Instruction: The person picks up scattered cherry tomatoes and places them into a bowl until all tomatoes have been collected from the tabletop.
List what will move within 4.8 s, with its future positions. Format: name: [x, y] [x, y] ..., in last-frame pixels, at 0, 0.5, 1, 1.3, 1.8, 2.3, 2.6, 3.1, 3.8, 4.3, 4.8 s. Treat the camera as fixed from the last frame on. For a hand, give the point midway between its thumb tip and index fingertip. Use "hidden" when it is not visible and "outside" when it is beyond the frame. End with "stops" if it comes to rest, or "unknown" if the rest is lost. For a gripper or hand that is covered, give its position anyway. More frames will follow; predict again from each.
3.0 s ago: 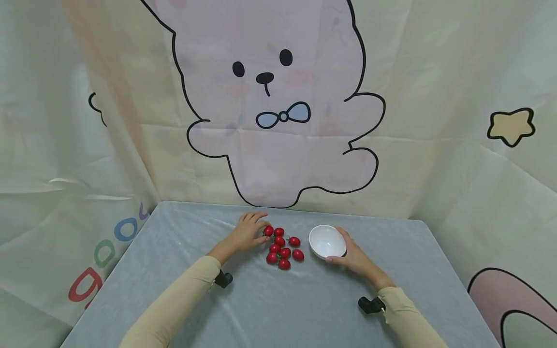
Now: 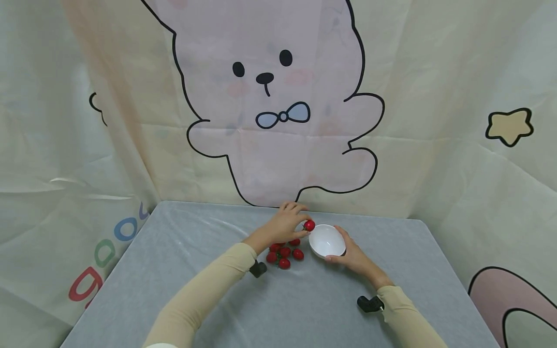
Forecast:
red cherry tomato: [309, 225] [313, 228] [319, 233] [320, 236] [321, 241] [321, 241] [323, 247] stops
left hand: [314, 229] [319, 231] [323, 236] [324, 239] [325, 243] [325, 244] [325, 244] [324, 244] [314, 237] [294, 231] [284, 231]

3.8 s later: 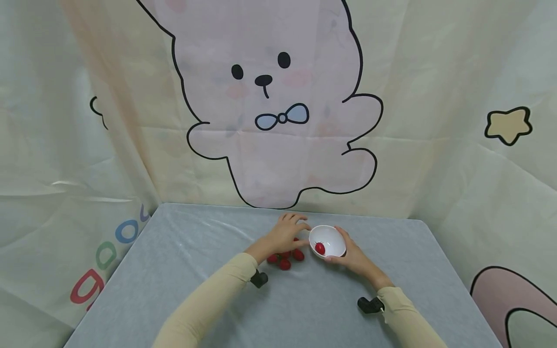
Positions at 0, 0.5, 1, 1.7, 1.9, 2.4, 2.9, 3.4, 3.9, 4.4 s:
left hand: [314, 238] [294, 232] [284, 232] [284, 231] [283, 231] [285, 233] [285, 234] [284, 236] [285, 233] [284, 229]

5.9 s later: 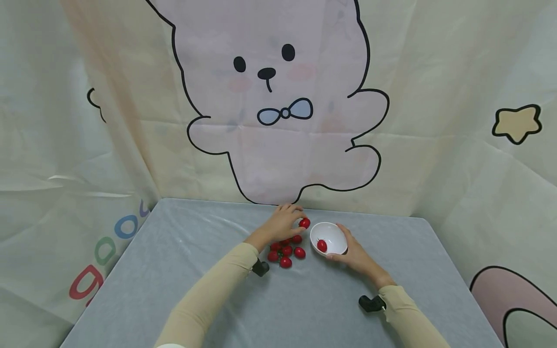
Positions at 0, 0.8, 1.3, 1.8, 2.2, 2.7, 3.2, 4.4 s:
red cherry tomato: [305, 223] [315, 227] [317, 228] [329, 239] stops
left hand: [310, 225] [321, 228] [324, 231] [323, 231] [322, 230] [308, 231] [290, 238] [280, 247]

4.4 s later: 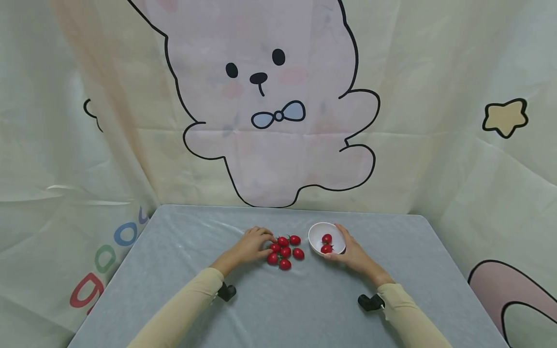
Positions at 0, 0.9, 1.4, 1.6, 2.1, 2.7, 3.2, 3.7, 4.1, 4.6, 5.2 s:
red cherry tomato: [275, 247] [275, 248] [275, 238] [277, 237] [281, 235] [287, 233] [293, 232] [298, 231] [302, 230] [308, 230] [314, 234]
left hand: [278, 248] [278, 250] [279, 241] [280, 240] [284, 237] [291, 235] [296, 235] [302, 233] [307, 233] [312, 232] [319, 235]

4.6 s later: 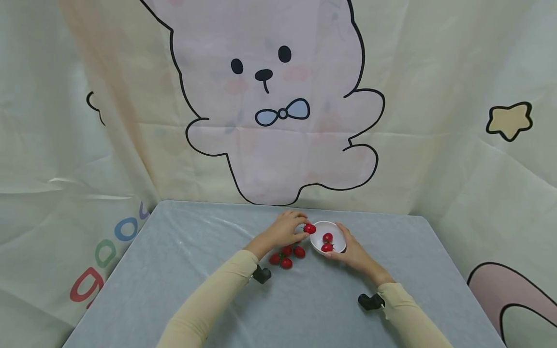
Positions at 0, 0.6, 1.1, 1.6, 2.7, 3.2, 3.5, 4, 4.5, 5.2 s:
red cherry tomato: [310, 229] [316, 233] [316, 237] [319, 242] stops
left hand: [314, 231] [321, 235] [321, 237] [320, 238] [303, 229] [292, 234] [289, 239] stops

